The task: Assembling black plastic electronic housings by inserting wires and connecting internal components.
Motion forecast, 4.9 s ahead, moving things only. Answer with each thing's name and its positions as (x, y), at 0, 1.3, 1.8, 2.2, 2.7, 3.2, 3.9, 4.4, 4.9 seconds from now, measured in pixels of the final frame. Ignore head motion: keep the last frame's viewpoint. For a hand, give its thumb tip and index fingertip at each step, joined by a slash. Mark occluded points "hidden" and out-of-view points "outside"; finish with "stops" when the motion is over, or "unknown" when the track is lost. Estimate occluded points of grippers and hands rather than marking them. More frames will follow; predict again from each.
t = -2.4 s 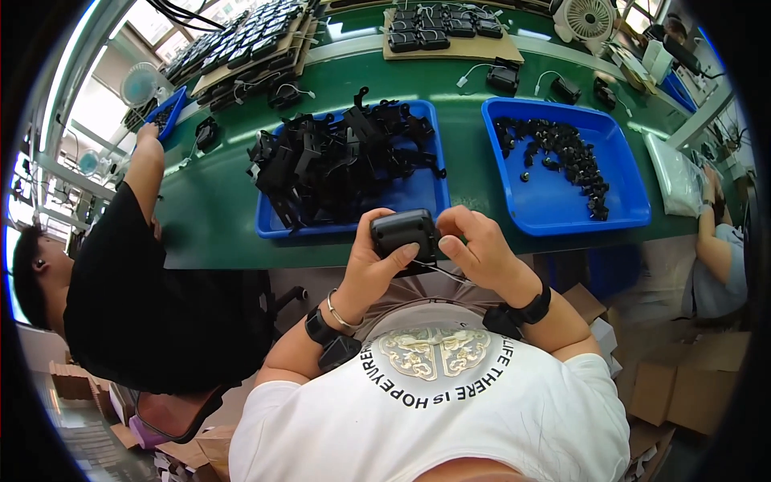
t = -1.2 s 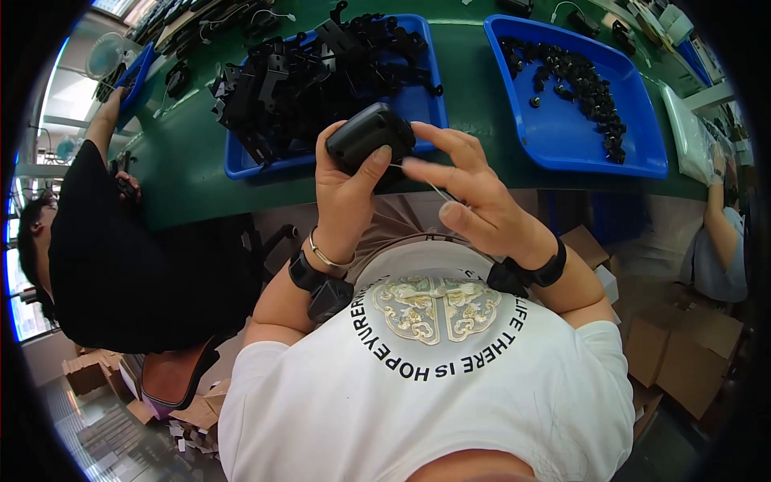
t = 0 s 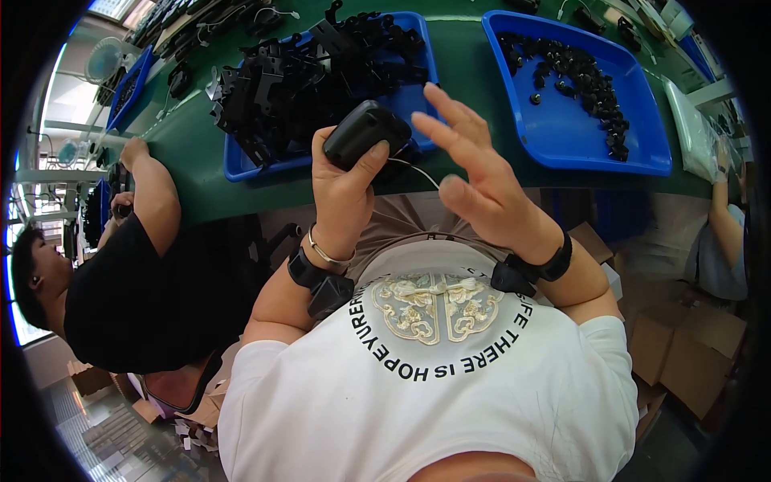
black housing with bracket and white wire: (365, 135) (379, 141) (393, 150) (410, 163) (412, 169) (411, 203) (400, 174) (393, 174) (400, 182)
black knob screw: (404, 128) (419, 133) (435, 142) (446, 151) (448, 154) hidden hidden hidden hidden
black knob screw: hidden hidden hidden hidden hidden (538, 79) (514, 187) (464, 177) (438, 175)
left hand: (382, 148)/(353, 130) (398, 154)/(367, 133) (411, 161)/(382, 136) (429, 183)/(400, 149) (422, 190)/(394, 151) (406, 216)/(412, 171) (390, 179)/(412, 156) (383, 171)/(401, 161) (395, 181)/(414, 168)
right hand: (439, 188)/(419, 118) (434, 208)/(415, 125) (457, 151)/(437, 114) (444, 159)/(436, 133) (442, 155)/(436, 135) (536, 89)/(540, 76) (527, 173)/(524, 178) (462, 191)/(456, 171) (446, 185)/(440, 166)

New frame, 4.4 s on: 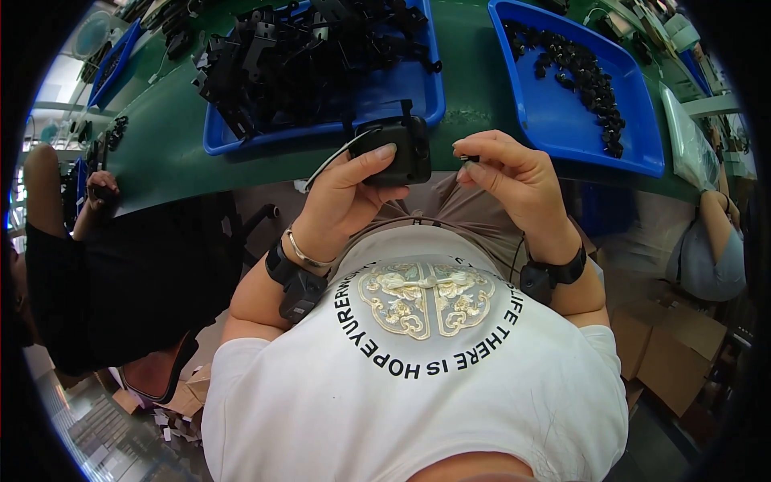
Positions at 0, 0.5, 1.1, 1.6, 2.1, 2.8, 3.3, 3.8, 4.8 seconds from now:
black housing with bracket and white wire: (393, 151) (400, 160) (406, 152) (399, 146) (398, 146) (400, 140) (405, 145) (406, 143) (413, 154)
black knob screw: (470, 158) (442, 155) (452, 149) (447, 142) (443, 146) (447, 142) (449, 143) stops
left hand: (384, 146)/(401, 137) (396, 158)/(415, 146) (414, 167)/(411, 131) (407, 160)/(401, 127) (408, 160)/(400, 127) (410, 156)/(403, 121) (414, 161)/(405, 126) (414, 158)/(403, 123) (423, 182)/(408, 132)
right hand: (467, 172)/(461, 151) (449, 165)/(446, 144) (451, 141)/(450, 145) (449, 151)/(451, 133) (447, 151)/(445, 142) (461, 136)/(456, 159) (456, 142)/(452, 140) (460, 141)/(452, 144) (454, 129)/(458, 156)

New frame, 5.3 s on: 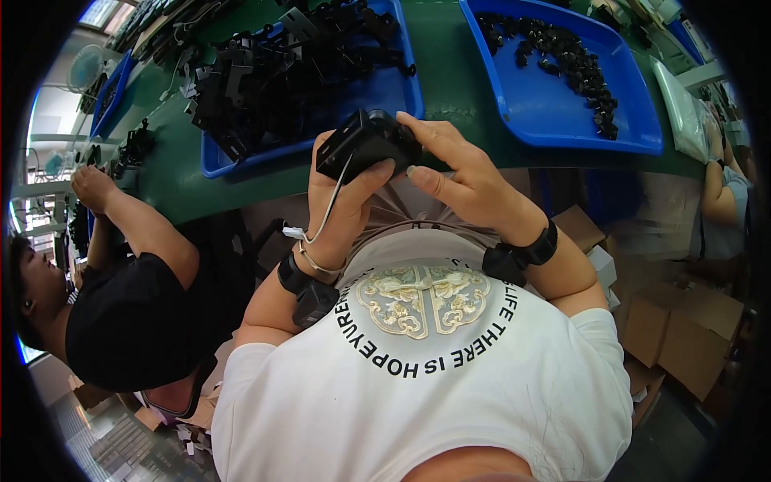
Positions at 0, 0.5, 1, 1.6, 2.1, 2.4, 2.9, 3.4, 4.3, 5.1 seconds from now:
black housing with bracket and white wire: (366, 147) (352, 143) (355, 136) (353, 134) (347, 134) (355, 135) (353, 138) (349, 139) (397, 151) (407, 150)
black knob screw: (407, 135) (396, 135) (399, 131) (398, 132) (382, 127) (400, 131) hidden hidden hidden hidden
left hand: (388, 164)/(360, 132) (374, 156)/(348, 134) (373, 150)/(350, 128) (367, 147)/(355, 118) (372, 146)/(346, 123) (377, 149)/(349, 129) (370, 144)/(343, 124) (373, 149)/(347, 123) (391, 165)/(376, 113) (365, 149)/(373, 116)
right hand: (419, 159)/(403, 135) (437, 197)/(413, 128) (420, 170)/(394, 127) (406, 172)/(387, 117) (447, 182)/(399, 121) (426, 177)/(393, 113) (392, 173)/(387, 110) (391, 190)/(380, 118) (434, 152)/(419, 113) (449, 150)/(434, 111)

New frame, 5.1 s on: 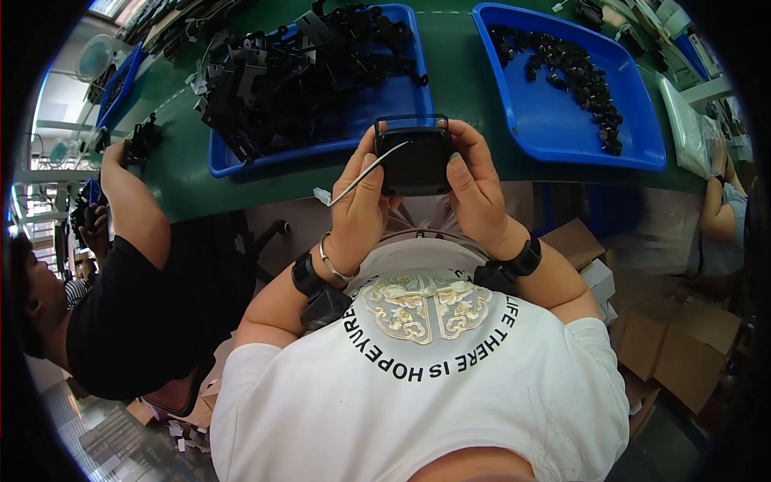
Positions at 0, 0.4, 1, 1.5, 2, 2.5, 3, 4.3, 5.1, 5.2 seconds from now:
black housing with bracket and white wire: (413, 159) (409, 156) (469, 44) outside hidden hidden hidden outside hidden hidden
black housing with white wire: hidden hidden outside outside outside outside outside (387, 169) (403, 179) (407, 181)
black U-shaped bracket: hidden hidden hidden hidden hidden hidden hidden (420, 33) (460, 63) (465, 93)
left hand: (372, 156)/(380, 123) (365, 148)/(383, 122) (385, 155)/(388, 112) (391, 193)/(396, 185) (394, 217)/(400, 206) (392, 207)/(396, 196) (342, 146)/(360, 148) (380, 167)/(387, 120) (382, 169)/(399, 133) (384, 171)/(405, 132)
right hand: (454, 161)/(441, 122) (448, 149)/(432, 120) (510, 30)/(480, 19) outside outside outside (486, 81)/outside (422, 52)/(418, 27) (467, 99)/(477, 73) (472, 139)/(482, 105)

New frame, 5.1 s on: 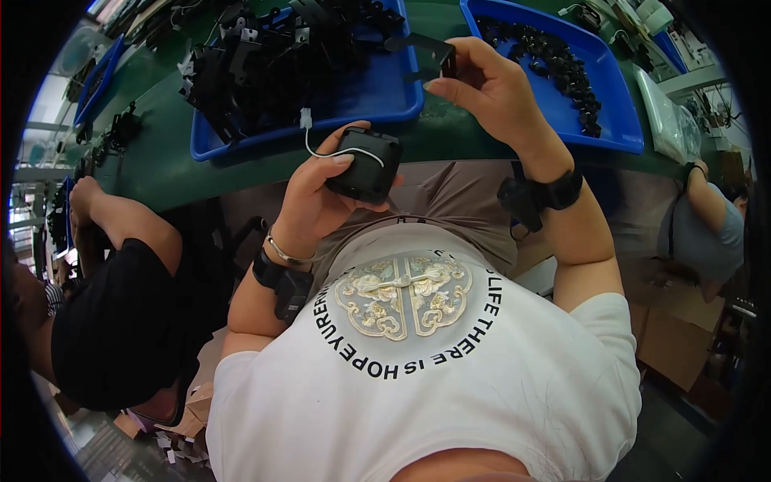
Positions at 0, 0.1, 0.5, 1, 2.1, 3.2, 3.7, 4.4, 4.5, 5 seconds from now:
black housing with white wire: (364, 164) (368, 164) (368, 161) (377, 168) (358, 127) (365, 156) (369, 173) (375, 167) stops
black U-shaped bracket: (424, 57) (426, 85) (427, 175) (420, 185) (388, 114) (380, 198) (383, 223) (392, 211) stops
black knob screw: hidden hidden hidden hidden hidden (488, 101) (414, 170) (420, 160) stops
left hand: (347, 156)/(365, 123) (349, 158)/(370, 122) (349, 156)/(362, 115) (354, 165)/(370, 124) (368, 136)/(343, 101) (369, 181)/(355, 124) (374, 206)/(365, 133) (393, 201)/(368, 129) (393, 206)/(371, 130) (396, 197)/(374, 131)
right hand: (429, 91)/(440, 66) (432, 127)/(443, 96) (421, 215)/(424, 192) (415, 223)/(422, 198) (377, 187)/(385, 169) (492, 113)/(484, 89) (420, 180)/(417, 153) (421, 169)/(425, 152) (421, 166)/(427, 156) (426, 154)/(424, 150)

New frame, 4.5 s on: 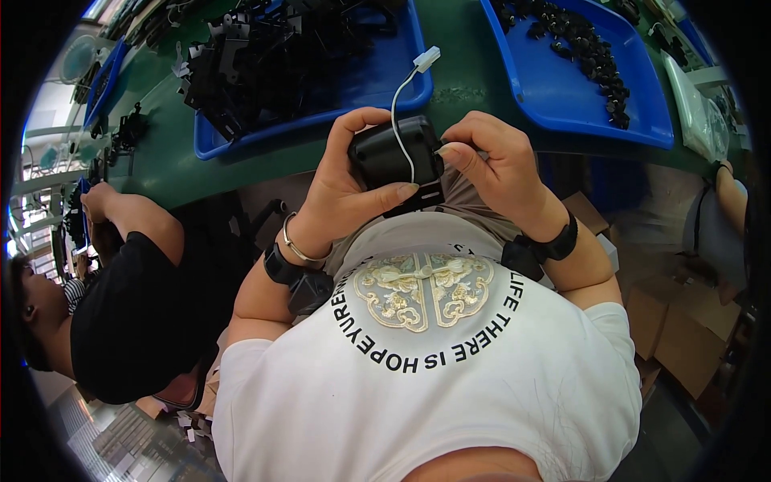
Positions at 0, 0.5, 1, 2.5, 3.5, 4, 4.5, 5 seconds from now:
black housing with white wire: (395, 154) (397, 153) (396, 154) (396, 149) (397, 145) (366, 127) (356, 117) (360, 120)
black U-shaped bracket: (413, 200) (415, 197) (414, 199) (415, 193) (417, 189) (398, 159) (387, 148) (390, 153)
left hand: (413, 194)/(387, 114) (416, 185)/(392, 115) (414, 189)/(394, 117) (412, 179)/(388, 111) (414, 179)/(391, 112) (380, 144)/(344, 100) (373, 130)/(340, 93) (367, 130)/(335, 98)
right hand: (441, 152)/(448, 141) (447, 139)/(445, 135) (444, 158)/(453, 155) (438, 146)/(439, 133) (426, 134)/(431, 135) (438, 140)/(425, 88) (429, 158)/(399, 112) (425, 129)/(415, 79)

